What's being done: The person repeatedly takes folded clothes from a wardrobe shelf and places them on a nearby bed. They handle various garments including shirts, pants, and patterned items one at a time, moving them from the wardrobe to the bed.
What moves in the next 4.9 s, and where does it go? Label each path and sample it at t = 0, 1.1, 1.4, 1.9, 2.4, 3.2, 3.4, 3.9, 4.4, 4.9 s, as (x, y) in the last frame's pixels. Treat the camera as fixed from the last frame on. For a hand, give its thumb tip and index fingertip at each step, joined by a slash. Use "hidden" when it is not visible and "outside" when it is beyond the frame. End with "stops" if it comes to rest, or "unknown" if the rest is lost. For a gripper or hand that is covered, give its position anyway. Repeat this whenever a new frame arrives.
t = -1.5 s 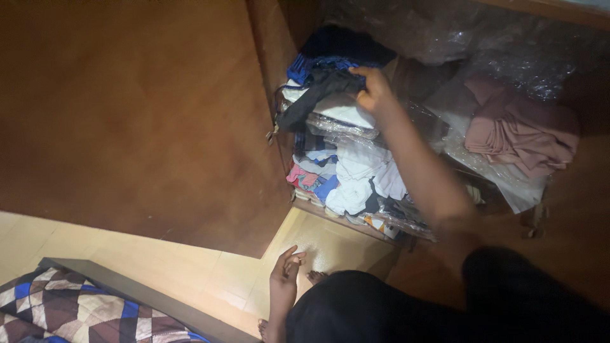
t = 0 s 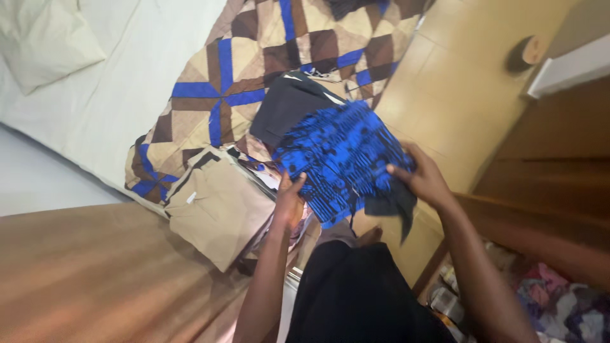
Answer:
folded blue patterned and black clothes: (345, 162) (362, 113) (362, 113) (362, 113) (362, 113) (362, 113) (362, 113) (362, 113) (362, 113) hidden
white fabric in clear plastic wrap: outside outside outside outside outside outside outside outside (421, 228) (308, 110)
left hand: (306, 176)/(300, 158) (320, 136)/(317, 119) (428, 179)/(438, 176) (507, 269)/(517, 268) (562, 313)/(568, 311) outside outside outside/(609, 330) (398, 209)/(394, 192) (269, 72)/(266, 63)
right hand: (388, 170)/(394, 147) (408, 206)/(410, 197) (557, 331)/(569, 328) outside outside outside outside outside (505, 269)/(487, 250) (360, 140)/(364, 127)

